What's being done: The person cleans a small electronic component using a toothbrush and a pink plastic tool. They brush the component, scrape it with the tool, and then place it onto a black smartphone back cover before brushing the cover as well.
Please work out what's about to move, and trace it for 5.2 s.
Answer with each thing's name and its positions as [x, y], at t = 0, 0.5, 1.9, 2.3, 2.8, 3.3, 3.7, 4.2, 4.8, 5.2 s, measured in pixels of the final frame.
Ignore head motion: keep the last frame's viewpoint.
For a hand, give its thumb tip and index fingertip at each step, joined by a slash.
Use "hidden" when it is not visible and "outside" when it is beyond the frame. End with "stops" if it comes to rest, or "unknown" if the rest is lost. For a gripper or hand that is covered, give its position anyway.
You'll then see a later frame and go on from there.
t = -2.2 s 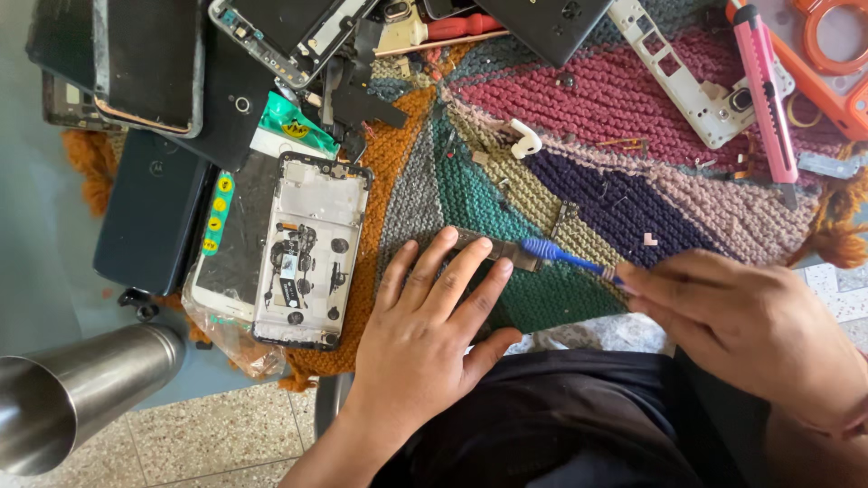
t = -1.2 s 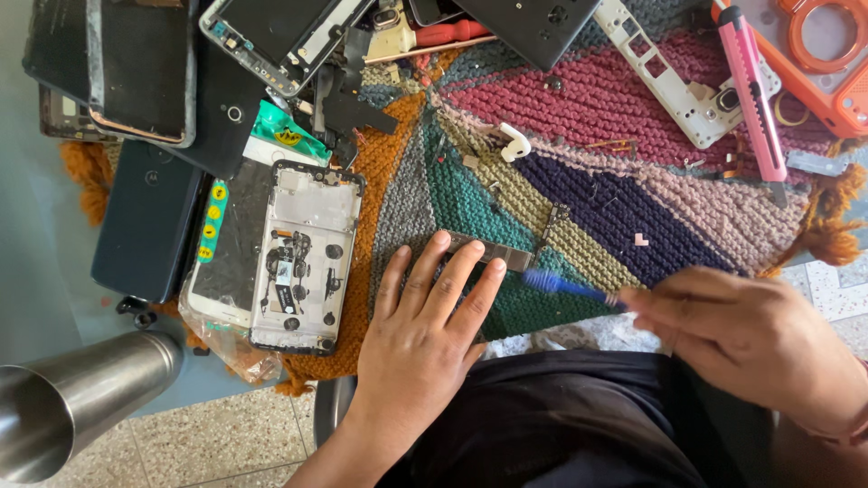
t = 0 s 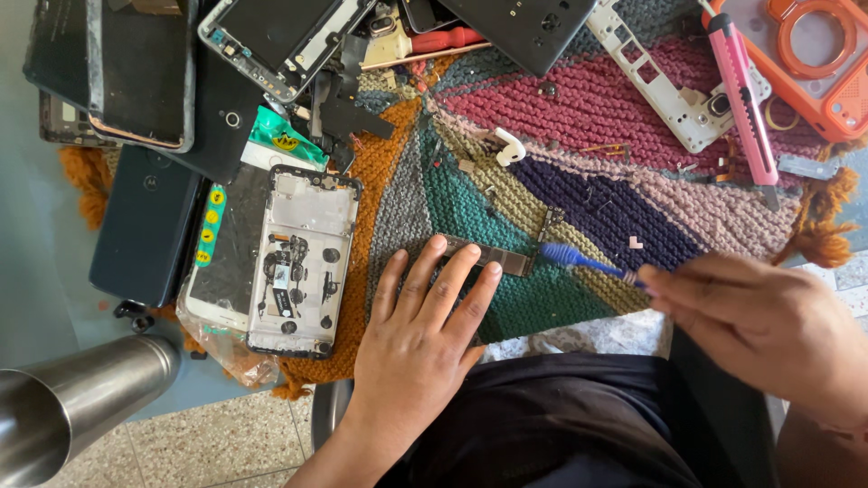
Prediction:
blue and pink toothbrush: [632, 279] [640, 287] [639, 237] [620, 273] [632, 296] [607, 269] [533, 255] [588, 282] [587, 265] [579, 229]
small L-shaped phone circuit board: [491, 256] [492, 257] [500, 254] [502, 255] [502, 257] [520, 265] [504, 248] [501, 241] [502, 239] [497, 248]
left hand: [484, 355]/[495, 269] [482, 357]/[496, 267] [502, 324]/[486, 269] [513, 340]/[488, 266] [514, 341]/[487, 265] [504, 335]/[501, 305] [499, 335]/[499, 295] [503, 333]/[495, 288] [502, 334]/[495, 293] [498, 336]/[491, 295]
right hand: [666, 309]/[651, 276] [668, 312]/[650, 275] [643, 263]/[646, 212] [651, 317]/[621, 269] [675, 336]/[634, 290] [624, 307]/[614, 253] [553, 297]/[531, 244] [624, 321]/[587, 279] [627, 303]/[574, 254] [627, 276]/[584, 234]

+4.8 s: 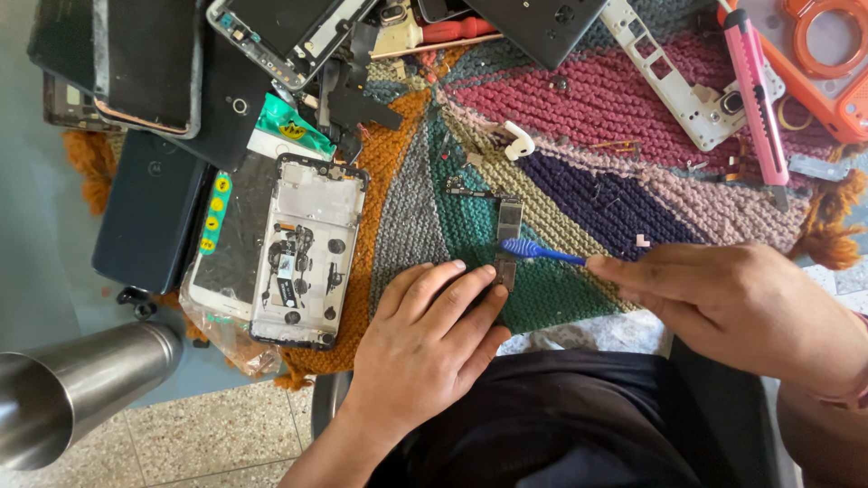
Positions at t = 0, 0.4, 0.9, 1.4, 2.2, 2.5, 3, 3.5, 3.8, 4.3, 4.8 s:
blue and pink toothbrush: [594, 263] [586, 227] [593, 238] [598, 244] [601, 245] [600, 234] [599, 242] [602, 240] [599, 231] [720, 145] [655, 140]
right hand: [634, 302]/[581, 252] [635, 275]/[592, 232] [642, 283]/[591, 239] [639, 282]/[593, 247] [654, 284]/[601, 240] [649, 278]/[607, 235] [650, 283]/[600, 247] [649, 284]/[604, 240] [637, 274]/[596, 228] [725, 188]/[739, 151] [677, 194]/[686, 158]

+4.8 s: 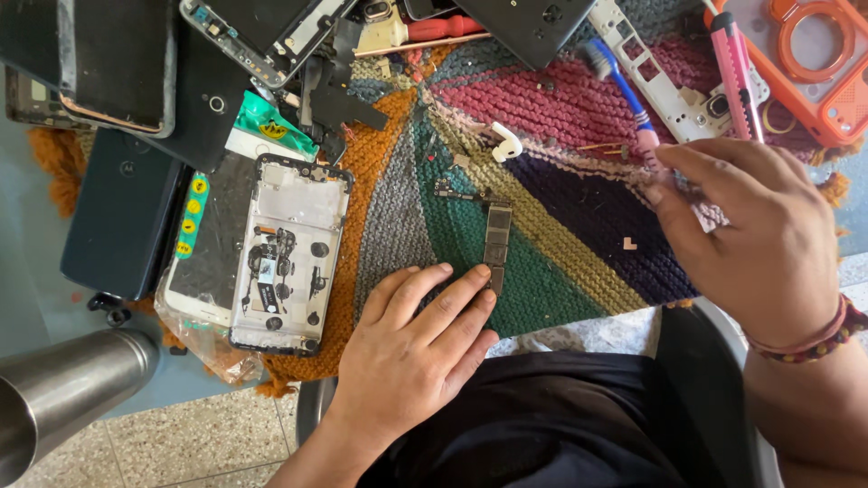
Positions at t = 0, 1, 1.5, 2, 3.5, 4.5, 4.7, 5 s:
pink utility knife: [738, 88] [752, 279] [626, 276] [618, 274] [619, 259] [615, 274] stops
left hand: [495, 336]/[486, 295] [495, 333]/[487, 296] [491, 331]/[487, 286] [494, 335]/[495, 279] stops
right hand: [669, 198]/[679, 162] [707, 280]/[712, 269] [555, 276]/[565, 253] [548, 276]/[566, 258] [547, 264]/[561, 252] [550, 280]/[564, 263] stops

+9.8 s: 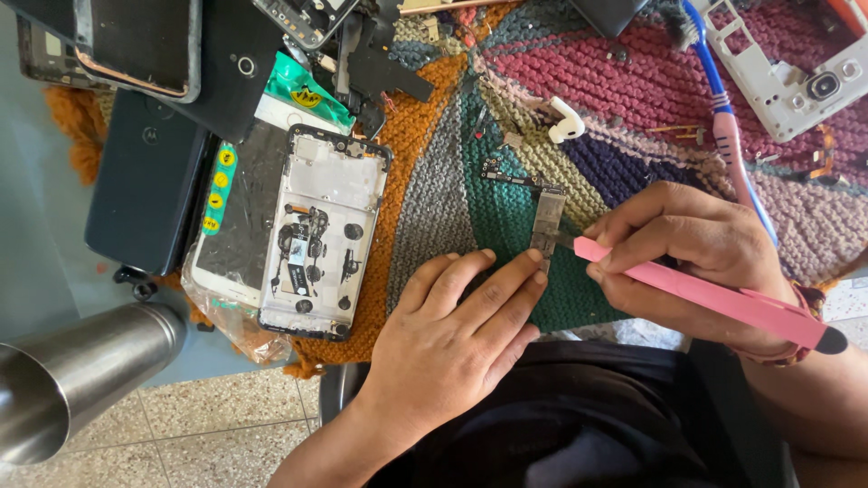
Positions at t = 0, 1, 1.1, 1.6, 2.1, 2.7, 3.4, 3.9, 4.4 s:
pink utility knife: [701, 291] [699, 293] [694, 294] [696, 294] [689, 298] [701, 296] [690, 323] [649, 328] [704, 333]
small L-shaped phone circuit board: [547, 226] [549, 228] [549, 227] [546, 229] [547, 228] [546, 230] [544, 236] [540, 255] [548, 243]
left hand: [536, 332]/[539, 273] [536, 332]/[541, 275] [535, 332]/[539, 275] [534, 332]/[538, 274] [533, 332]/[538, 276] [533, 332]/[538, 276] [528, 339]/[534, 299] [513, 329]/[503, 287] [499, 306]/[490, 260]
right hand: [594, 275]/[612, 265] [594, 272]/[618, 261] [594, 271]/[616, 261] [592, 268]/[617, 262] [591, 276]/[613, 264] [594, 270]/[616, 260] [594, 274]/[614, 241] [571, 322]/[569, 267] [622, 338]/[631, 280]

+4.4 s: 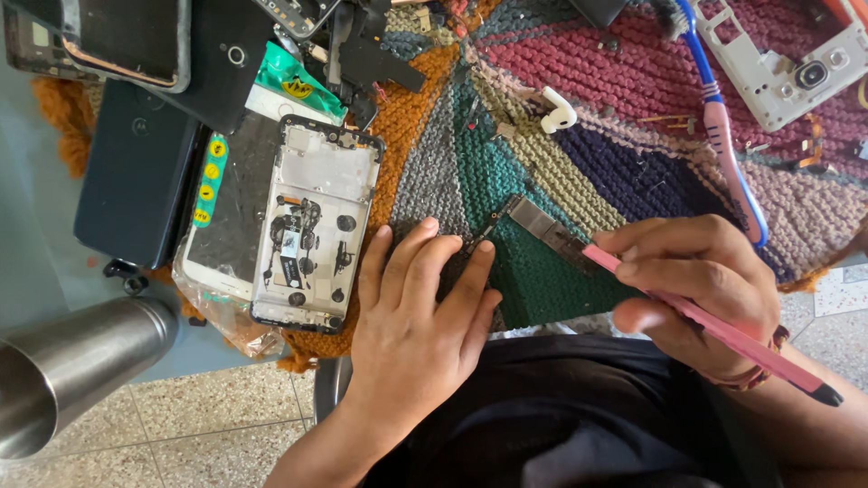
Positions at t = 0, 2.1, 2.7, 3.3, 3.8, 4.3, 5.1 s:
pink utility knife: [703, 319] [649, 326] [658, 327] [664, 323] [656, 331] [656, 327] [648, 335]
right hand: [620, 325]/[629, 266] [583, 290]/[603, 288] [588, 288]/[604, 285] [589, 287]/[607, 283] [590, 286]/[604, 286] [588, 283]/[601, 281] [581, 289]/[601, 287]

